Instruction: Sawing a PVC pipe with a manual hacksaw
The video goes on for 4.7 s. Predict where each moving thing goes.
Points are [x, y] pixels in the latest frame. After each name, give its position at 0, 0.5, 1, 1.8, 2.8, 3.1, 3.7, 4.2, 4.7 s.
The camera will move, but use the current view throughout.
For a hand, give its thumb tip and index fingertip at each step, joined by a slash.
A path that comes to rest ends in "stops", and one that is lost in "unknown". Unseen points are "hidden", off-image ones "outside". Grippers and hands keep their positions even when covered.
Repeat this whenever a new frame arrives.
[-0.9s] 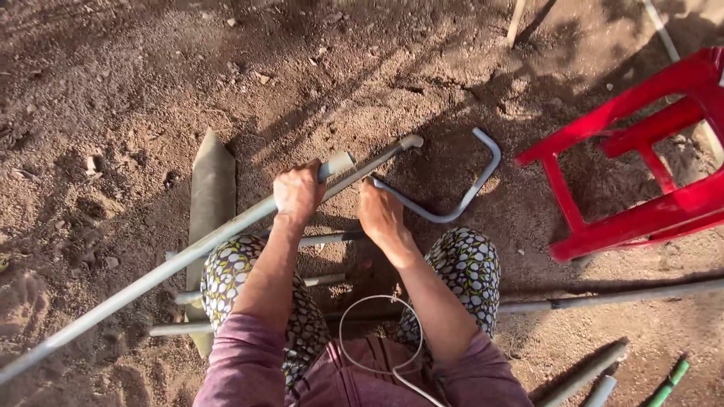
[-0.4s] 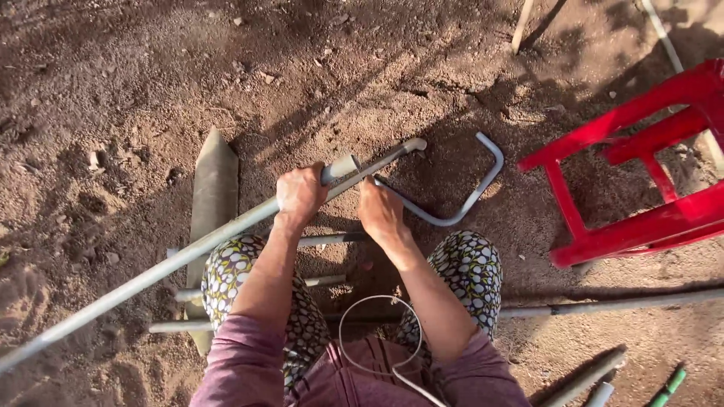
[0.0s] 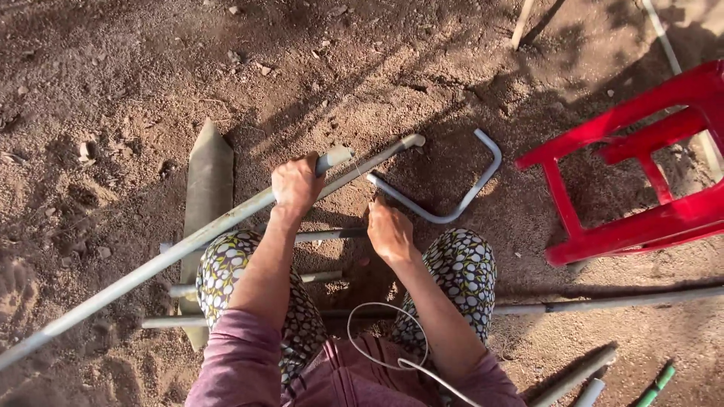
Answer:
long grey PVC pipe with socket end: [184, 248] [184, 252] [184, 251] [180, 252] [183, 249] [189, 249] [199, 243] [206, 249] [201, 237]
left hand: [323, 178]/[314, 164] [324, 179]/[316, 168] [326, 185]/[317, 174] [323, 183]/[315, 173] [323, 182]/[315, 172] [331, 185]/[325, 177] [337, 181]/[330, 178] [340, 185]/[327, 181] [326, 168]/[322, 166]
right hand: [376, 213]/[377, 210] [375, 216]/[378, 206] [375, 218]/[378, 213] [371, 208]/[372, 209] [368, 209]/[369, 207] [365, 200]/[365, 201] [371, 204]/[368, 208] [371, 194]/[370, 202] [371, 204]/[366, 209]

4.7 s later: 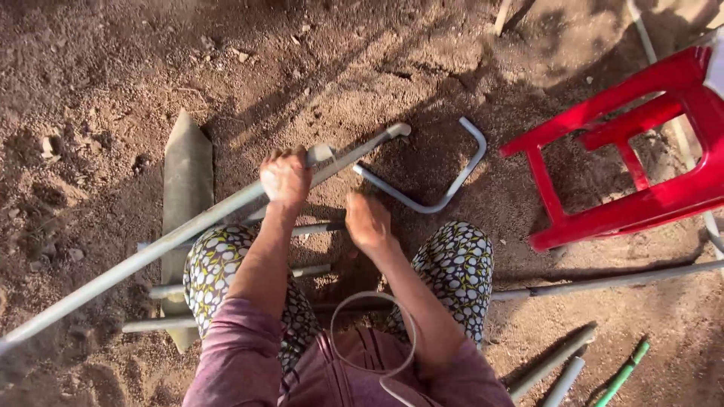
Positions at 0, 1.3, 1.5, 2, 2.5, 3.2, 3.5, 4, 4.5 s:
long grey PVC pipe with socket end: [174, 239] [169, 246] [169, 247] [166, 250] [165, 258] [166, 263] [166, 254] [154, 256] [157, 281]
left hand: [306, 163]/[301, 161] [305, 175]/[302, 170] [310, 174]/[306, 169] [308, 175]/[300, 167] [304, 177]/[297, 171] [313, 186]/[307, 177] [310, 185]/[305, 176] [311, 177]/[304, 167] [271, 391]/[280, 373]

